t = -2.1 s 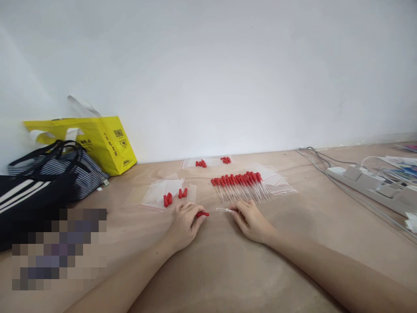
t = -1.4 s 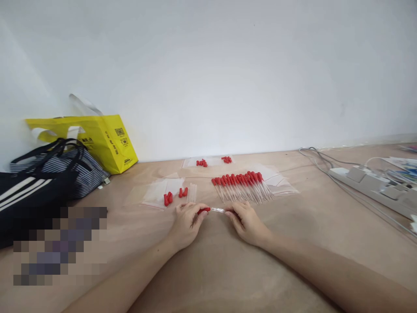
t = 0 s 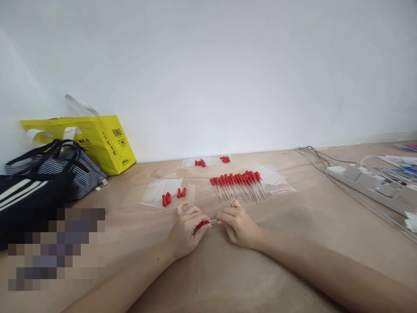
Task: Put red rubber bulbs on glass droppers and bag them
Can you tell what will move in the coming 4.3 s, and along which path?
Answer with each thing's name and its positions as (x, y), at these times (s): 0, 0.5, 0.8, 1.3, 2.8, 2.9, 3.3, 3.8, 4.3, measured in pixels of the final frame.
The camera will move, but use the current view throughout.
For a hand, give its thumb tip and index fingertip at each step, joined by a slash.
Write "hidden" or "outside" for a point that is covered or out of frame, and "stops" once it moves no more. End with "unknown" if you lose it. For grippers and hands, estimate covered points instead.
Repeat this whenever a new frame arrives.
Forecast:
red rubber bulb: (203, 223) (203, 221) (203, 215) (207, 185) (208, 180) stops
glass dropper tube: (214, 221) (214, 218) (213, 216) (215, 194) hidden hidden (214, 193) stops
red rubber bulb: (164, 201) (164, 201) (164, 201) hidden (157, 201) (157, 201) (160, 195) (209, 212) (209, 214)
glass dropper tube: hidden hidden hidden hidden (192, 190) (194, 193) (238, 200) (225, 211) (221, 216)
left hand: (209, 223)/(208, 227) (207, 220)/(209, 220) (205, 217)/(209, 218) (185, 201)/(182, 192) (164, 196)/(162, 201) (163, 195)/(161, 200) (167, 194)/(166, 196) (209, 215)/(213, 215) (209, 215)/(213, 216)
right hand: (223, 221)/(218, 226) (222, 218)/(218, 222) (220, 218)/(215, 221) (218, 202)/(214, 196) (194, 189)/(197, 193) (196, 191)/(199, 194) (244, 204)/(244, 207) (232, 215)/(226, 215) (228, 219)/(222, 219)

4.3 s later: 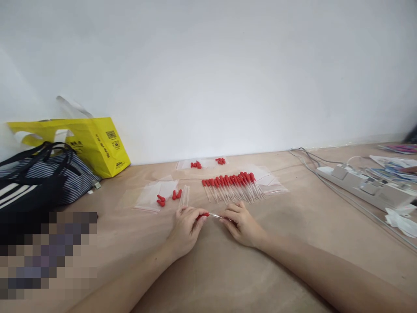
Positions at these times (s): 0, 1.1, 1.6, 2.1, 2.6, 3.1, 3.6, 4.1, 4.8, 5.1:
red rubber bulb: (204, 215) (204, 228) (204, 224) (202, 222) (205, 183) (198, 184) stops
glass dropper tube: (216, 217) (215, 225) (215, 223) (214, 221) (210, 193) (203, 193) hidden hidden (208, 195) (208, 195)
red rubber bulb: (161, 198) (161, 198) (161, 198) (161, 198) (161, 198) (157, 200) (158, 199) (157, 199) (196, 216) (199, 218)
glass dropper tube: hidden hidden hidden hidden hidden hidden (187, 197) (188, 195) (225, 210) (216, 215)
left hand: (204, 217)/(208, 217) (210, 227)/(210, 232) (206, 225)/(208, 227) (205, 223)/(205, 228) (165, 201)/(165, 194) (165, 200)/(160, 203) (160, 203)/(159, 202) (158, 202)/(156, 194) (199, 219)/(200, 217) (203, 220)/(204, 219)
right hand: (223, 219)/(217, 220) (222, 225)/(218, 228) (221, 221)/(217, 224) (224, 221)/(215, 222) (213, 194)/(213, 194) (205, 187)/(208, 187) (190, 193)/(193, 195) (196, 193)/(196, 194) (232, 213)/(225, 212) (222, 218)/(216, 219)

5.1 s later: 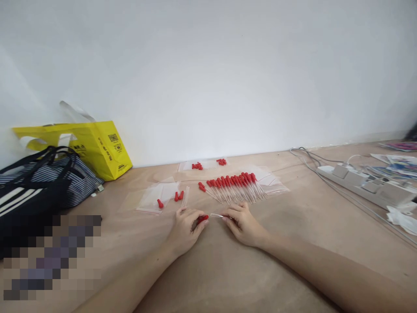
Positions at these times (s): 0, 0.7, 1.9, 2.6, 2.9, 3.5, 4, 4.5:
red rubber bulb: (203, 218) (207, 221) (208, 222) (204, 221) (200, 202) (199, 182) stops
glass dropper tube: (218, 216) (215, 221) (217, 223) (216, 222) (210, 211) (199, 192) hidden hidden
red rubber bulb: (160, 203) (160, 203) (160, 203) (160, 203) (160, 203) (161, 201) (158, 196) (166, 196)
left hand: (206, 220)/(206, 219) (207, 223)/(209, 227) (207, 223)/(210, 227) (208, 223)/(211, 224) (191, 208)/(189, 197) (166, 200)/(162, 204) (158, 196)/(154, 190) (166, 199)/(167, 196)
right hand: (225, 218)/(219, 219) (228, 221)/(219, 223) (226, 223)/(222, 227) (222, 223)/(221, 225) (215, 216)/(214, 218) (199, 195)/(199, 193) (186, 192)/(190, 194) unknown

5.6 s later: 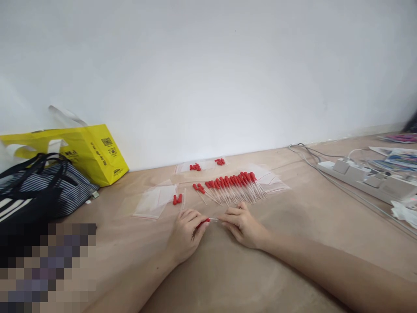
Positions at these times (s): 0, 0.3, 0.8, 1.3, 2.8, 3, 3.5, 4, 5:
red rubber bulb: (205, 222) (206, 221) (211, 227) (204, 225) (206, 183) (206, 184) hidden hidden (207, 185)
glass dropper tube: (215, 220) (213, 221) (216, 225) (219, 222) (212, 192) (211, 193) hidden hidden hidden
red rubber bulb: (175, 200) (175, 200) (175, 200) (175, 200) (175, 200) (175, 202) (175, 203) (169, 200) (200, 219)
glass dropper tube: hidden hidden hidden hidden hidden hidden (187, 201) (189, 187) (215, 217)
left hand: (207, 223)/(210, 223) (206, 223)/(211, 224) (210, 226)/(214, 228) (207, 227)/(210, 224) (173, 203)/(174, 199) (176, 204)/(179, 200) (174, 205)/(178, 203) (169, 205)/(171, 199) (205, 218)/(206, 220)
right hand: (225, 223)/(215, 222) (227, 224)/(218, 226) (225, 225)/(216, 228) (229, 220)/(225, 223) (213, 191)/(212, 191) (211, 192)/(211, 193) (187, 196)/(193, 198) (195, 192)/(198, 195) (226, 222)/(217, 219)

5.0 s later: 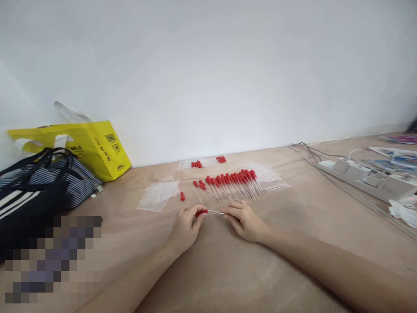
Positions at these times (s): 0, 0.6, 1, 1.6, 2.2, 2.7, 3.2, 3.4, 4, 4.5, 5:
red rubber bulb: (202, 212) (206, 221) (206, 224) (204, 219) (215, 178) hidden hidden hidden hidden hidden hidden
glass dropper tube: (216, 212) (217, 219) (216, 222) (217, 218) (219, 187) hidden hidden hidden hidden hidden hidden
red rubber bulb: (182, 197) (182, 197) (182, 197) (182, 197) (182, 195) (184, 197) (183, 197) (198, 207) (205, 211) (209, 221) (211, 222)
glass dropper tube: (197, 197) (197, 197) (197, 197) (197, 197) (197, 197) (195, 194) (213, 195) (229, 199) (215, 211) (218, 219) (217, 221)
left hand: (205, 213)/(207, 214) (208, 220)/(210, 223) (211, 223)/(212, 227) (207, 221)/(208, 221) (185, 202)/(186, 198) (182, 201)/(182, 200) (185, 201)/(187, 202) (197, 208)/(200, 209) (206, 213)/(209, 215) (209, 220)/(212, 225) (211, 221)/(212, 228)
right hand: (226, 216)/(218, 214) (227, 219)/(222, 221) (224, 221)/(220, 224) (225, 221)/(222, 220) (220, 185)/(219, 184) (194, 196)/(199, 193) (220, 197)/(218, 198) (237, 203)/(230, 203) (225, 216)/(217, 215) (233, 219)/(223, 222) (223, 221)/(220, 225)

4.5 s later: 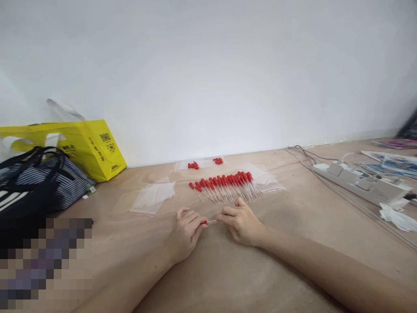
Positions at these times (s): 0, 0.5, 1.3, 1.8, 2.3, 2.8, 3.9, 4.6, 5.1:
red rubber bulb: (205, 223) (206, 225) (202, 221) (207, 191) (207, 183) hidden hidden hidden hidden
glass dropper tube: (213, 222) (212, 224) (213, 220) (218, 200) (211, 192) hidden hidden hidden hidden
clear zip bag: (146, 201) (146, 201) (146, 201) (146, 201) (146, 201) (145, 200) (176, 226) (193, 226) (192, 223)
left hand: (204, 222)/(207, 228) (207, 224)/(207, 231) (203, 221)/(206, 223) (189, 207)/(187, 196) (179, 207)/(179, 199) (160, 203)/(157, 204) (181, 214)/(188, 205) (211, 235)/(205, 208) (210, 242)/(209, 212)
right hand: (228, 221)/(219, 225) (219, 223)/(215, 227) (222, 218)/(217, 222) (223, 203)/(220, 204) (212, 188)/(214, 188) (235, 198)/(235, 201) (231, 202)/(231, 204) (224, 222)/(222, 221) (220, 240)/(213, 230)

